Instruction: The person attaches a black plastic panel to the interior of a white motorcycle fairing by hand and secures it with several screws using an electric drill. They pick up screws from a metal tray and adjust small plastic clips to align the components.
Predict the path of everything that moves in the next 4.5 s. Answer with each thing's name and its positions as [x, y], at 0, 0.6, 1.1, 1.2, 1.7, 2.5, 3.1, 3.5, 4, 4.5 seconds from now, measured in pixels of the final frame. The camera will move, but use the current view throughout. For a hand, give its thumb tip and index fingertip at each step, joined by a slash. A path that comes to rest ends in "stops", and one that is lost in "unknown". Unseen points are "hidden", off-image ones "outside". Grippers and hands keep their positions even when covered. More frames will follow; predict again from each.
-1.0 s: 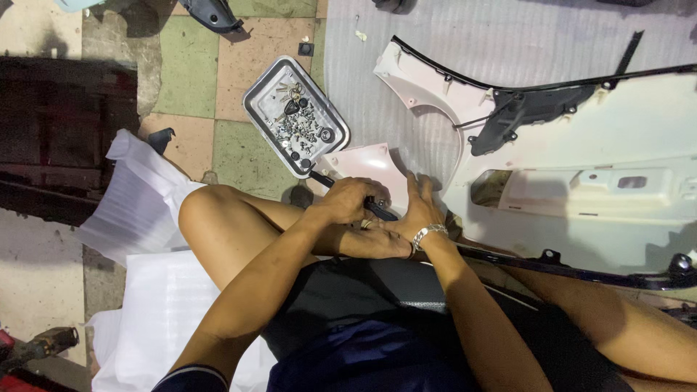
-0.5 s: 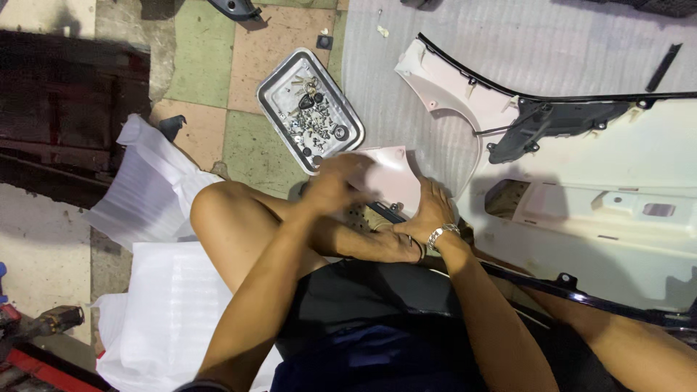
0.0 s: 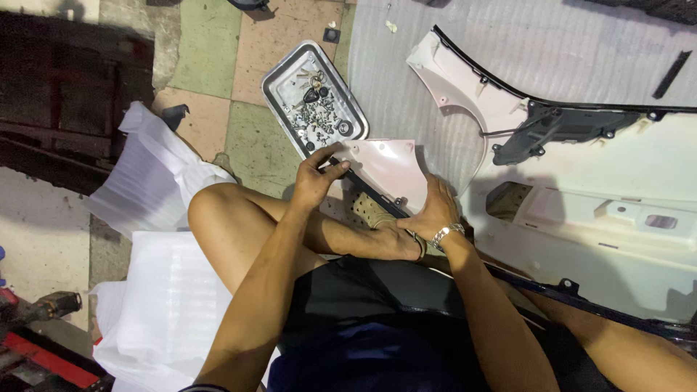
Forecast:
white motorcycle fairing with black trim: [563, 194] [565, 189] [571, 186] [573, 182] [575, 181] [583, 182] stops
black and red electric drill: hidden hidden hidden hidden [393, 184] [426, 291] [433, 253] [439, 276] [432, 278] [465, 285]
left hand: [345, 163]/[337, 146] [404, 205]/[400, 202] [388, 217]/[406, 188] [393, 214]/[407, 186] [410, 243]/[417, 204] [363, 249]/[379, 249] [332, 154]/[324, 156] [323, 129]/[323, 129] [327, 130]/[325, 133] [329, 147]/[341, 147]
right hand: [397, 225]/[429, 171] [395, 225]/[429, 172] [395, 222]/[431, 168] [412, 217]/[441, 174] [448, 236]/[467, 199] [398, 295]/[405, 254] [409, 272]/[417, 266] [421, 289]/[428, 274] [423, 289]/[431, 274] [423, 291]/[434, 273]

